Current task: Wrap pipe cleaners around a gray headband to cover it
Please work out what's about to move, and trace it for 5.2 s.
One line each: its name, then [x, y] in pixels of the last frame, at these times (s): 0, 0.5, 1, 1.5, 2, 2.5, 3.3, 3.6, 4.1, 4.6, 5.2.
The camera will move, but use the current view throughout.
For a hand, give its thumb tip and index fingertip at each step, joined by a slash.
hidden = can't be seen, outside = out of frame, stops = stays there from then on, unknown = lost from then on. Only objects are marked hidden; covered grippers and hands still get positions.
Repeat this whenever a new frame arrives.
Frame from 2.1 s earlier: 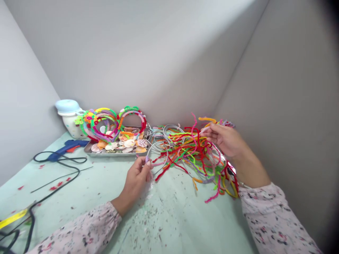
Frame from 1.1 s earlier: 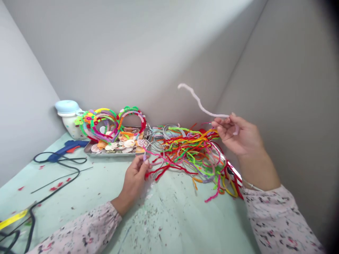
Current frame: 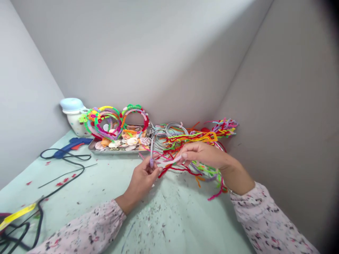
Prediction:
gray headband: [153, 143] [149, 145] [149, 141] [150, 137] [163, 146] [162, 152] [158, 151] [156, 152] [153, 154] [153, 157] [153, 157]
pale pink pipe cleaner: [168, 163] [154, 135] [144, 133] [129, 139] [138, 135] [175, 142] [190, 152] [191, 152] [207, 137] [194, 143] [194, 149]
left hand: [162, 167]/[159, 156] [152, 157]/[152, 160] [149, 157]/[151, 161] [147, 157]/[149, 156] [159, 170]/[163, 170] [159, 166]/[156, 174] [157, 163]/[157, 165] [155, 162]/[155, 167] [148, 162]/[148, 159] [167, 180]/[172, 170] [163, 174]/[163, 180]
right hand: [181, 155]/[178, 161] [175, 171]/[172, 160] [189, 141]/[187, 141] [183, 149]/[181, 145] [173, 159]/[169, 162] [164, 166]/[161, 160] [179, 157]/[179, 157] [183, 151]/[185, 152] [197, 137]/[197, 141] [190, 142]/[190, 146] [205, 132]/[196, 140]

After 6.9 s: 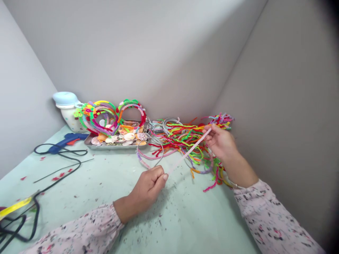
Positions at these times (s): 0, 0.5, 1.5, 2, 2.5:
pale pink pipe cleaner: [191, 151] [191, 151] [196, 153] [196, 151] [198, 156]
left hand: [166, 174]/[158, 185] [165, 174]/[157, 185] [170, 179]/[167, 189] [168, 178]/[166, 187] [170, 183]/[166, 193]

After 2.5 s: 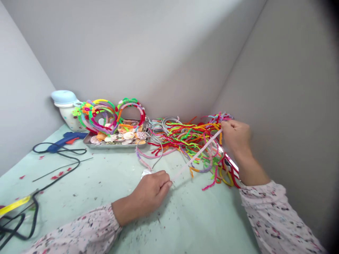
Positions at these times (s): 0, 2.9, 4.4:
pale pink pipe cleaner: [197, 155] [168, 148] [178, 145]
left hand: [169, 182]/[165, 192] [168, 174]/[169, 187] [164, 169]/[166, 175]
right hand: [222, 123]/[226, 134] [194, 126]/[189, 133] [197, 125]/[192, 128]

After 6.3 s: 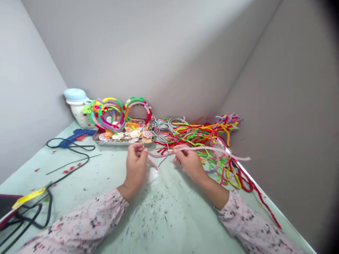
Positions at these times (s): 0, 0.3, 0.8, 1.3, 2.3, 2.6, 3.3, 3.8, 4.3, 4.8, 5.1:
gray headband: [156, 147] [158, 147] [170, 148] [175, 151] [177, 151] [177, 153] [175, 152] stops
pale pink pipe cleaner: [204, 148] [209, 151] [218, 181] [215, 179] [208, 188] [206, 191] [204, 191] [205, 191] [206, 195] [209, 195] [226, 174]
left hand: [148, 148]/[143, 146] [148, 150]/[145, 151] [170, 161]/[167, 159] [169, 161]/[167, 161] [168, 160]/[169, 157] [167, 159]/[168, 157] [166, 157]/[167, 156] [166, 157]/[167, 157] [165, 159]/[168, 158] stops
right hand: [174, 149]/[173, 150] [177, 148]/[176, 147] [174, 160]/[171, 157] [174, 163]/[173, 160] [172, 165]/[173, 162] [172, 166]/[171, 163] [172, 163]/[169, 159] stops

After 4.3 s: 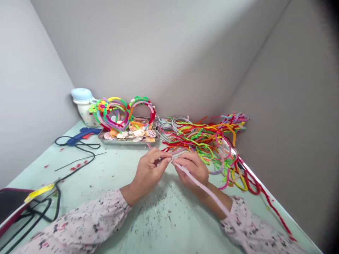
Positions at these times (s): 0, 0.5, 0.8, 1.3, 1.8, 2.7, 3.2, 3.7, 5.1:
pale pink pipe cleaner: [212, 195] [215, 196] [234, 175] [235, 176] [213, 183] [187, 204] [187, 204] [176, 207] [171, 206]
left hand: [170, 159]/[173, 158] [170, 160]/[175, 158] [169, 161]/[174, 160] [170, 158]/[173, 155] [171, 154]/[166, 163] [174, 157]/[169, 164] [173, 157]/[170, 163] [172, 160]/[171, 163] [174, 160]/[173, 163]

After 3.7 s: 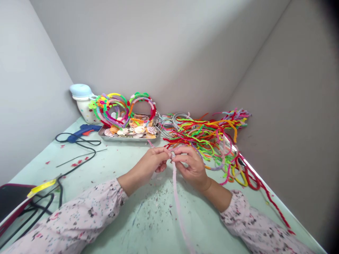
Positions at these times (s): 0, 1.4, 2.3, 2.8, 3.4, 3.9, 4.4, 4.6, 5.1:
gray headband: [175, 150] [176, 150] [175, 149] [171, 148] [170, 148] [169, 151] [169, 151] stops
pale pink pipe cleaner: [177, 201] [172, 200] [182, 200] [242, 132] [205, 112] [183, 114] [172, 121] [173, 121] [166, 126]

